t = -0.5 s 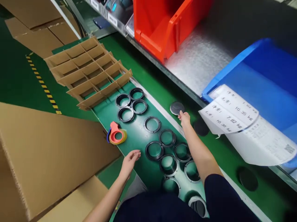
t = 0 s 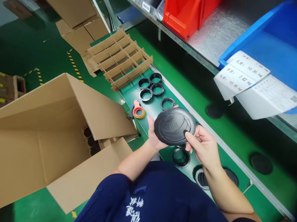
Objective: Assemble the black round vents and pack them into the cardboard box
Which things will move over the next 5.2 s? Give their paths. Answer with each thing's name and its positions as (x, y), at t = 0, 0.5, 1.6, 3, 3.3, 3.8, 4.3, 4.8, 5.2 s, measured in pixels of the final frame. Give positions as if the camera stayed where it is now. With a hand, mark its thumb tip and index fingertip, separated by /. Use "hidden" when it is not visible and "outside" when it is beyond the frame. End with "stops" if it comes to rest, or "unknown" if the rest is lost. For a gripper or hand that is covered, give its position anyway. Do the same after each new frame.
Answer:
black round vent cover: (174, 126) (185, 166) (188, 168) (208, 149) stops
black round vent cover: (214, 111) (214, 111) (214, 111) hidden (195, 133) (200, 161) (194, 168) (179, 159) (182, 157)
left hand: (149, 115)/(177, 108) (168, 142)/(192, 148) (189, 151)/(201, 163) (176, 129)/(180, 130) (186, 122)/(200, 128) (195, 147)/(211, 161) (185, 154)/(206, 169) (167, 153)/(170, 155) (154, 153)/(159, 155)
right hand: (184, 135)/(191, 142) (201, 176)/(193, 161) (180, 184)/(191, 159) unknown

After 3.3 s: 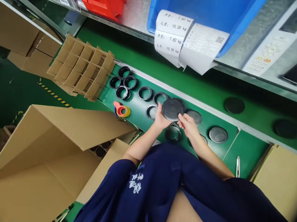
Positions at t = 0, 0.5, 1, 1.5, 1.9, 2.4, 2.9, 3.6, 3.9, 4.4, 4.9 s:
black round vent cover: (173, 109) (180, 133) (176, 141) (172, 137) (174, 135) (176, 137) stops
black round vent cover: (234, 105) (234, 105) (234, 105) (234, 105) (234, 105) (231, 101) (207, 103) (161, 162) (162, 162) (163, 161) (178, 159)
left hand: (160, 103)/(174, 104) (168, 122)/(183, 129) (161, 131)/(181, 136) (156, 137)/(162, 137) (148, 141)/(154, 141) (149, 134)/(152, 132) (173, 119)/(176, 118) (129, 198)/(155, 144) unknown
right hand: (180, 114)/(181, 121) (189, 136)/(180, 127) (195, 148)/(179, 135) (166, 148)/(169, 131) (168, 139)/(173, 126) (217, 104)/(218, 104) (218, 107)/(218, 116) (175, 172)/(180, 162) (146, 204)/(131, 190) (181, 188)/(166, 179) (191, 168)/(177, 155)

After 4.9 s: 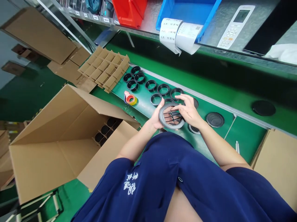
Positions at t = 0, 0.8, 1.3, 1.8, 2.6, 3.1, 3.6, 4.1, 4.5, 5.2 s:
black round vent cover: (172, 115) (175, 114) (167, 113) (176, 91) (178, 93) stops
black round vent cover: (264, 108) (264, 108) (264, 108) (264, 108) (252, 102) (197, 93) (177, 102) (180, 109) (179, 107) (171, 111)
left hand: (163, 100)/(179, 107) (167, 100)/(181, 108) (162, 102)/(173, 109) (151, 104)/(158, 107) (166, 100)/(169, 99) (190, 90)/(193, 91) (162, 93)/(182, 94) (166, 97)/(186, 98) (166, 95)/(185, 98) (163, 101)/(176, 104)
right hand: (180, 109)/(172, 111) (196, 107)/(181, 102) (166, 121)/(165, 101) (170, 92)/(176, 84) (268, 93)/(257, 101) (206, 95)/(201, 101) (195, 100)/(188, 96) (191, 107)/(183, 103) (202, 103)/(187, 101) (174, 119)/(172, 110)

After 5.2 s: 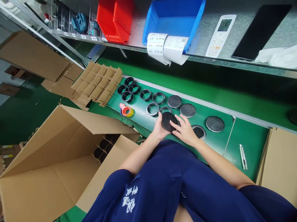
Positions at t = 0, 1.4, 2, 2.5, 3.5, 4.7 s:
black round vent cover: (169, 121) (165, 111) stops
black round vent cover: (293, 116) (293, 116) (288, 111) (177, 106) (161, 119) (159, 93)
left hand: (159, 112)/(173, 115) (156, 110)/(155, 109) (173, 109)/(172, 109) (168, 98)/(177, 98) (148, 108)/(165, 109) (137, 116)/(145, 116)
right hand: (172, 131)/(170, 121) (189, 102)/(193, 97) (283, 106)/(280, 106) (183, 114)/(179, 121) (167, 107)/(160, 112) (151, 94)/(154, 87)

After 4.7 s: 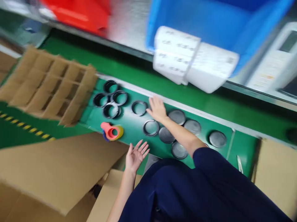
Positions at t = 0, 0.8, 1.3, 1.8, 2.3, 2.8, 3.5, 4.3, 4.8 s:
black round vent cover: outside outside (227, 127) (165, 122) (158, 128) (153, 133) (150, 122) (161, 114) (147, 129)
black plastic vent ring: (151, 128) (151, 128) (151, 128) (151, 128) (151, 128) (151, 128) hidden hidden (143, 151)
right hand: (146, 111)/(149, 99) outside/(293, 128) (268, 116)/(272, 117) (192, 156)/(184, 168) (173, 157)/(161, 148) (161, 168)/(153, 154) (142, 136)/(143, 121) (174, 149)/(173, 136) (164, 144)/(158, 129)

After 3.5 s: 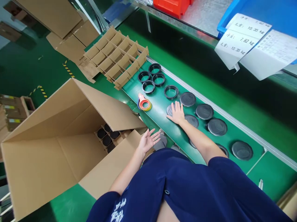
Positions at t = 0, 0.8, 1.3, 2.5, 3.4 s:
black round vent cover: (191, 122) (191, 122) (185, 123) (132, 135) (130, 136)
black round vent cover: (173, 111) (185, 110) (169, 116) (142, 142) (139, 145)
black plastic vent ring: hidden hidden (185, 125) (130, 135) (129, 137)
black plastic vent ring: hidden hidden (167, 123) (121, 143) (122, 144)
left hand: (150, 129)/(156, 130) (186, 122)/(186, 108) (175, 131)/(168, 113) (124, 146)/(123, 136) (125, 147)/(125, 140)
right hand: (167, 115)/(173, 103) (194, 136)/(197, 125) (183, 130)/(183, 116) (132, 141)/(126, 136) (130, 139)/(126, 138)

